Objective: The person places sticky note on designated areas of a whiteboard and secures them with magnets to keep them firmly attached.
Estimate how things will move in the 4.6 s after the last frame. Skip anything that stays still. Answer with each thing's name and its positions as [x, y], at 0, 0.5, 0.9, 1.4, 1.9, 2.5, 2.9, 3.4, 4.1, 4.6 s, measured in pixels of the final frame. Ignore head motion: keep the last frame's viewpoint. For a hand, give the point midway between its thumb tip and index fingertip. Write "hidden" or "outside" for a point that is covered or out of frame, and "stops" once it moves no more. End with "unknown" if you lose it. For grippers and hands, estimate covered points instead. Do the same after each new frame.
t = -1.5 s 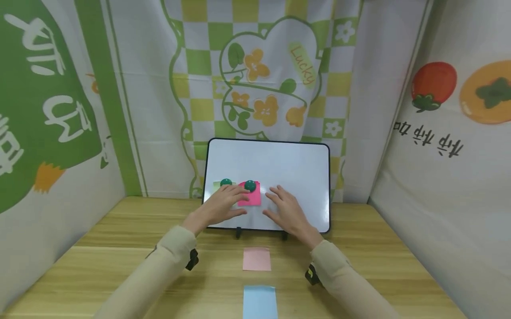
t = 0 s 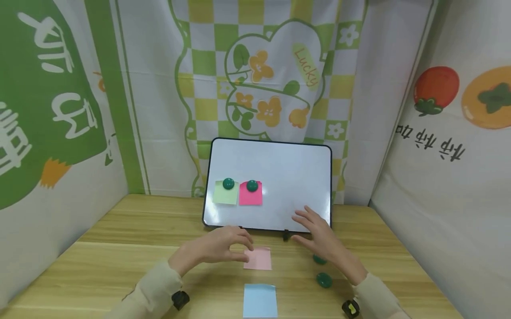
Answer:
light blue sticky note: [260, 300] [260, 300] [260, 300] [260, 300] [261, 301] [249, 305] stops
left hand: [244, 252] [244, 270] [245, 280] [244, 286] [242, 286] [240, 283] stops
right hand: [285, 226] [293, 236] [296, 244] [300, 249] [305, 255] [312, 267] [313, 271] stops

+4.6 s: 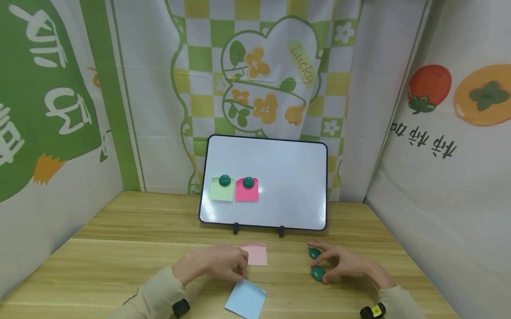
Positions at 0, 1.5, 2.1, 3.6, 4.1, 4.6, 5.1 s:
light blue sticky note: [246, 300] [258, 255] [268, 229] [274, 189] stops
round green magnet: [319, 274] [311, 260] [309, 258] hidden [307, 255] [301, 242] [292, 229]
left hand: [236, 278] [244, 239] [251, 215] [259, 176] stops
right hand: [309, 269] [302, 258] [299, 256] unknown

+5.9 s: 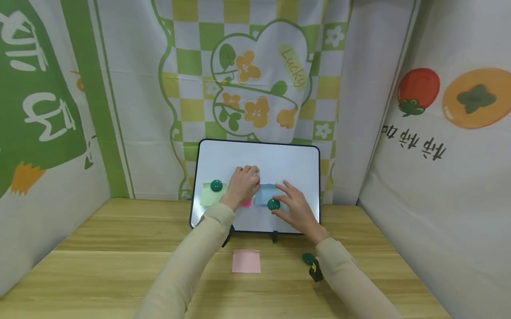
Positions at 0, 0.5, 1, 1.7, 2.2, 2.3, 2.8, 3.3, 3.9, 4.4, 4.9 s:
round green magnet: [274, 205] [269, 191] [267, 187] stops
left hand: [252, 182] [252, 181] [252, 181] [253, 182] [252, 183] [252, 184] [248, 188] [243, 191] [238, 202] [235, 209] [232, 219]
right hand: [266, 205] [262, 191] [259, 187] [260, 187] [259, 189] [259, 189] [262, 195] [266, 201] [273, 209] [278, 216] [283, 223]

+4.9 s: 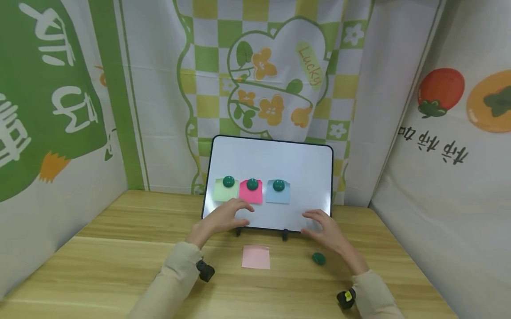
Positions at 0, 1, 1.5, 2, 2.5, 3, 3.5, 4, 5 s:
pale pink sticky note: [256, 257] [256, 257] [256, 257] [256, 258] [247, 263] [249, 263] [249, 263] [250, 263] [253, 259]
left hand: [244, 215] [245, 237] [243, 244] [243, 246] [239, 248] [240, 249] [240, 249] [240, 248] [243, 244]
right hand: [294, 222] [301, 237] [303, 241] [308, 249] [309, 254] stops

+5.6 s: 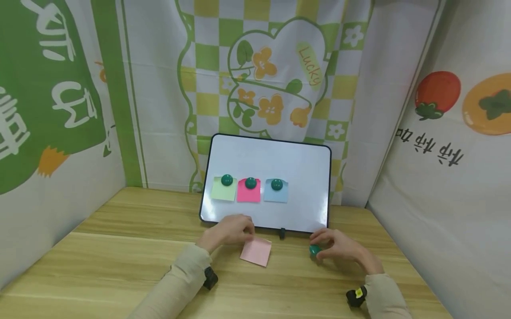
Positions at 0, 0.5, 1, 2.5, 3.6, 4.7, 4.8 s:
pale pink sticky note: [256, 251] [270, 242] [282, 227] [302, 195] stops
round green magnet: [315, 251] [315, 245] [316, 239] [317, 235] [317, 226] [309, 193] [308, 192]
left hand: [246, 236] [257, 228] [268, 213] [288, 180] stops
right hand: [305, 248] [305, 245] [306, 237] [308, 233] [308, 224] [300, 192] [299, 190]

